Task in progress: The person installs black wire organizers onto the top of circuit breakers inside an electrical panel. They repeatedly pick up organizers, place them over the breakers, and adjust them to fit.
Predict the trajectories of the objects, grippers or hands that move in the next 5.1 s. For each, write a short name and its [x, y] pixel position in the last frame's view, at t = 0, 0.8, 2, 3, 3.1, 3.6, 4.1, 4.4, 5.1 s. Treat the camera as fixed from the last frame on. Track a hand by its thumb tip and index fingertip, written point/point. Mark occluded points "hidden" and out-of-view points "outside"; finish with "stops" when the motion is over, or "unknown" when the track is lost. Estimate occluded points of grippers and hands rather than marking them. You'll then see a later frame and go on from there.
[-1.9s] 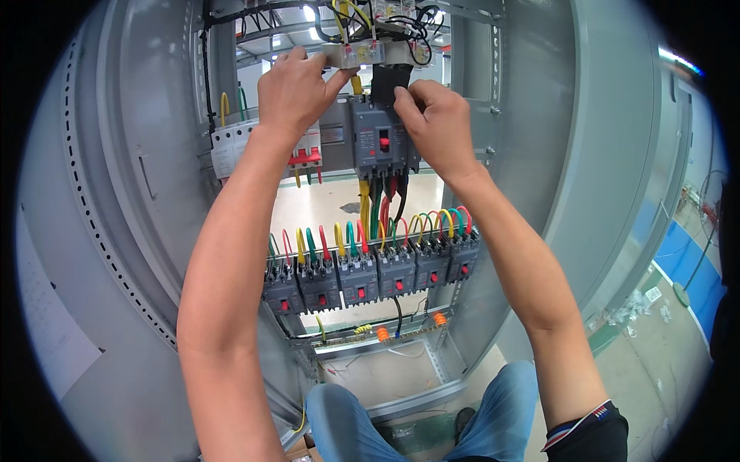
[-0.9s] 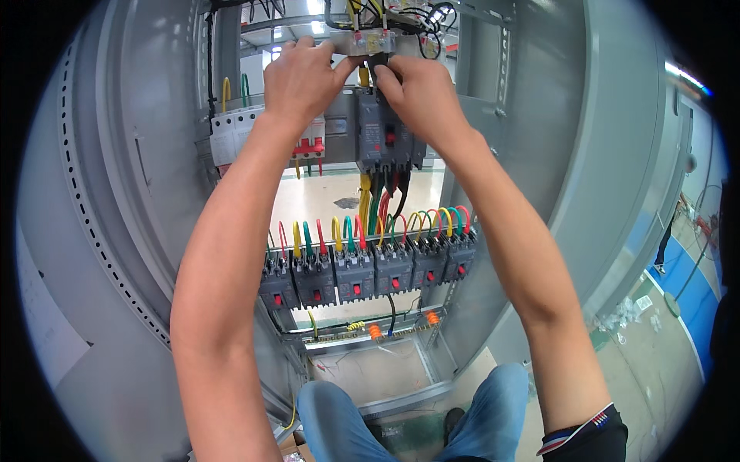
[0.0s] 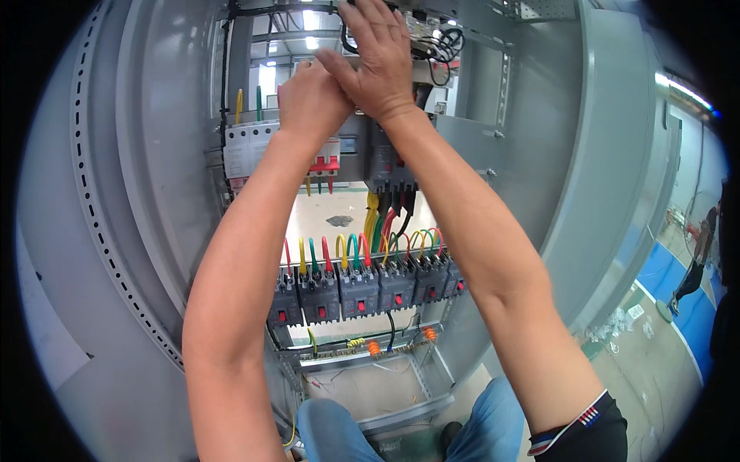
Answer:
small stack of black organizer plates: hidden hidden [409, 384] [409, 384] [407, 385] [395, 380] [398, 384] [410, 398] [362, 419]
black wire organizer plate: hidden hidden hidden [425, 364] [423, 365] [412, 359] [424, 373] [437, 378] [470, 360]
left hand: [363, 81]/[341, 75] [348, 92]/[338, 78] [389, 360]/[406, 366] [415, 370]/[417, 375] [412, 369]/[415, 375] [402, 366]/[403, 367] [415, 376]/[415, 378] [420, 385]/[424, 385] [360, 399]/[370, 398]
right hand: [319, 49]/outside [304, 109]/[336, 40] [420, 398]/[418, 371] [434, 361]/[432, 363] [434, 359]/[431, 362] [430, 367]/[425, 360] [433, 370]/[436, 373] [433, 387]/[429, 379] [467, 364]/[470, 370]

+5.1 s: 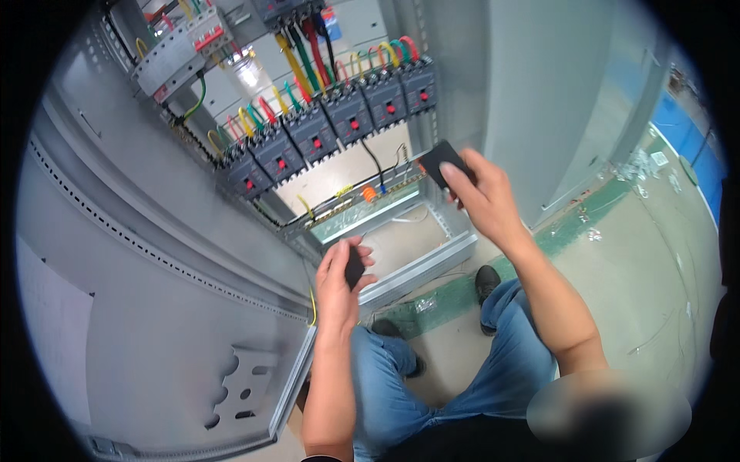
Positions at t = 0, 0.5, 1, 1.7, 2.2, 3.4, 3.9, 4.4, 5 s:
small stack of black organizer plates: [354, 267] [445, 235] [431, 229] [409, 216] [406, 215] [383, 208] [380, 206] [391, 211] [393, 210]
black wire organizer plate: [445, 165] [436, 65] [429, 62] [406, 51] stops
black wire organizer plate: hidden hidden hidden hidden hidden hidden [393, 177] [423, 68] [407, 56]
left hand: [342, 242]/[358, 240] [430, 205]/[458, 214] [414, 204]/[441, 209] [389, 191]/[417, 194] [386, 191]/[414, 195] [354, 192]/[386, 185] [382, 186]/[390, 189] [372, 187]/[397, 188] [374, 187]/[399, 189]
right hand: [445, 171]/[454, 181] [438, 64]/[442, 61] [431, 65]/[433, 60] [403, 25]/[421, 1] [427, 16]/outside [396, 216]/[379, 189] [397, 171]/[399, 170] [431, 69]/[431, 62] [409, 58]/[409, 45]

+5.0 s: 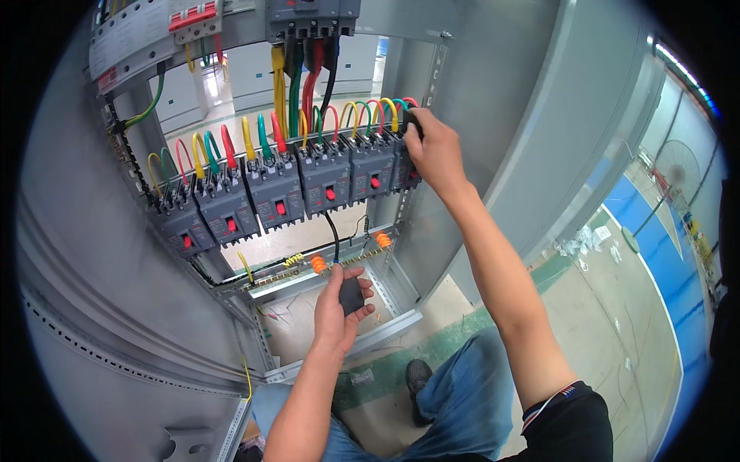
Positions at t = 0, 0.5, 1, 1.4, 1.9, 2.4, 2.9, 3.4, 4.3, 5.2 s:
small stack of black organizer plates: [351, 296] [357, 294] [354, 296] [344, 299] [354, 297] [341, 294] [342, 298] [337, 297] stops
black wire organizer plate: hidden hidden hidden hidden hidden hidden [356, 272] [354, 261] [399, 143] [385, 138]
left hand: [334, 268]/[360, 272] [340, 267]/[369, 271] [336, 267]/[365, 272] [324, 271]/[355, 275] [332, 266]/[363, 271] [311, 268]/[342, 263] [329, 266]/[350, 269] [332, 269]/[342, 270] [318, 272]/[339, 266] [320, 272]/[342, 266]
right hand: [409, 125]/[412, 110] [425, 85]/[448, 70] [419, 88]/[430, 71] [475, 113]/[492, 70] [440, 77]/[459, 55] [345, 311]/[329, 266] [359, 270]/[359, 263] [362, 268]/[365, 231] [403, 150]/[407, 152] [384, 150]/[392, 138]

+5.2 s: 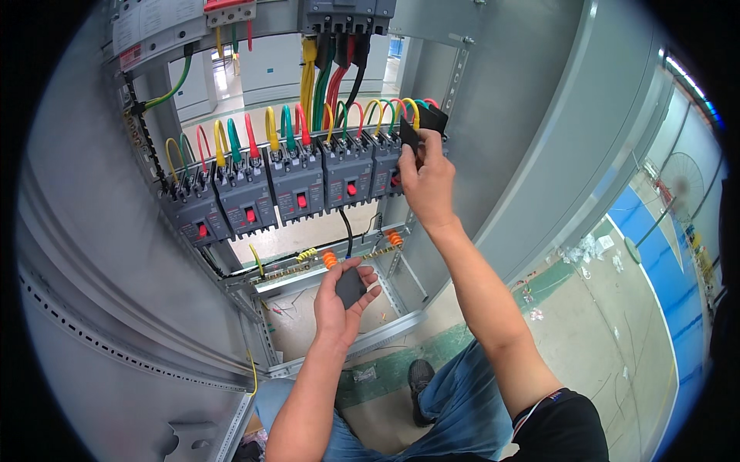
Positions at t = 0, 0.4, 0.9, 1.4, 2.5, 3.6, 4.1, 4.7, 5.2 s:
small stack of black organizer plates: [350, 286] [350, 288] [352, 286] [352, 287] [358, 286] [367, 282] [357, 290] [362, 290] [365, 287]
black wire organizer plate: [409, 135] [402, 132] [402, 132] [406, 120] [397, 124] stops
black wire organizer plate: hidden hidden hidden hidden hidden [380, 274] [375, 251] [407, 148] [397, 122]
left hand: [336, 266]/[358, 261] [334, 267]/[357, 262] [338, 264]/[361, 262] [338, 265]/[360, 261] [341, 262]/[367, 261] [354, 263]/[367, 264] [362, 269]/[368, 273] [353, 267]/[371, 268] [364, 272]/[374, 266]
right hand: [407, 147]/[416, 136] [465, 119]/[497, 92] [459, 97]/[470, 74] [405, 121]/[410, 118] [407, 136]/[408, 140] [378, 278]/[381, 268] [380, 262]/[379, 246] [408, 153]/[421, 169] [396, 132]/[407, 139]

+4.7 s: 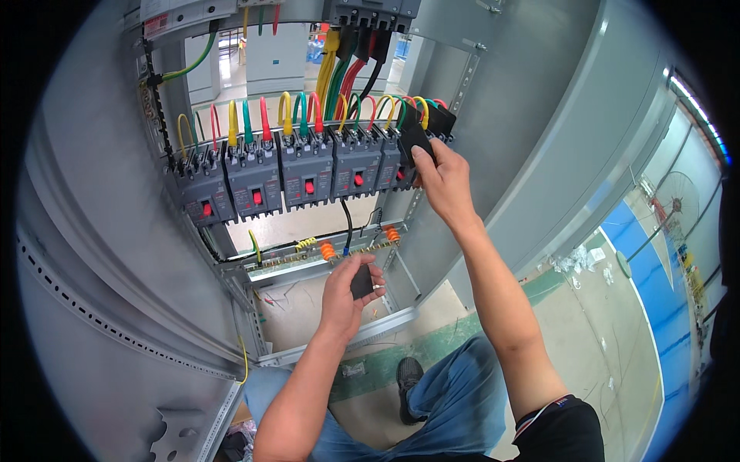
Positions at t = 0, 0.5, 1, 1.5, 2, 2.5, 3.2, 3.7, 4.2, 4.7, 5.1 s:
black wire organizer plate: [416, 143] [408, 118] [403, 118] stops
black wire organizer plate: hidden hidden hidden hidden hidden hidden [356, 274] [406, 161] [390, 141] [387, 134] [376, 124]
left hand: [354, 257]/[371, 260] [364, 263]/[374, 258] [360, 261]/[370, 260] [369, 261]/[379, 259] [347, 257]/[362, 254] [341, 256]/[361, 255] [321, 245]/[359, 240] [348, 250]/[365, 253] [352, 254]/[367, 257] [358, 256]/[371, 257] [367, 257]/[379, 259]
right hand: [416, 149]/[427, 166] [405, 127]/[416, 135] [401, 119]/[417, 129] [400, 75]/[418, 62] [415, 96]/[436, 76] [412, 137]/[428, 113] [364, 289]/[356, 256] [404, 161]/[410, 162] [389, 139]/[398, 141] [383, 130]/[395, 131] [376, 143]/[390, 150]

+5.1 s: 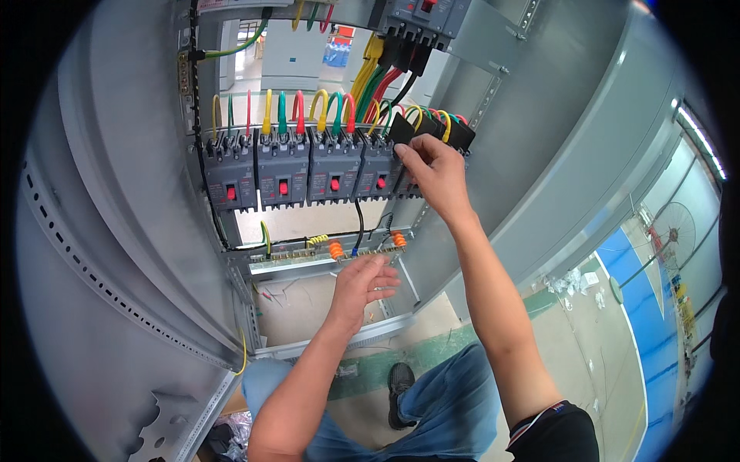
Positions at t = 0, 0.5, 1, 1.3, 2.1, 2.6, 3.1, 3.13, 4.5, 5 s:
black wire organizer plate: [400, 131] [392, 127] [386, 121] hidden hidden hidden hidden hidden [398, 123] hidden
thick stack of black organizer plates: hidden hidden hidden hidden [220, 435] [210, 437] [261, 425] [270, 417] [365, 318] [337, 310]
black wire organizer plate: hidden hidden hidden hidden hidden hidden hidden hidden [392, 235] [393, 144]
left hand: [378, 256]/[388, 260] [380, 259]/[389, 263] [379, 257]/[388, 262] [358, 331]/[355, 315] [228, 443]/[208, 439] [214, 449]/[201, 439] [253, 425]/[254, 408] [260, 417]/[262, 400] [359, 303]/[360, 292] [330, 297]/[337, 295]
right hand: [398, 148]/[410, 156] [394, 145]/[406, 149] [392, 138]/[400, 136] [404, 255]/[399, 239] [417, 332]/[408, 318] [415, 329]/[406, 314] [358, 399]/[335, 358] [354, 400]/[332, 356] [399, 233]/[405, 241] [399, 140]/[410, 138]

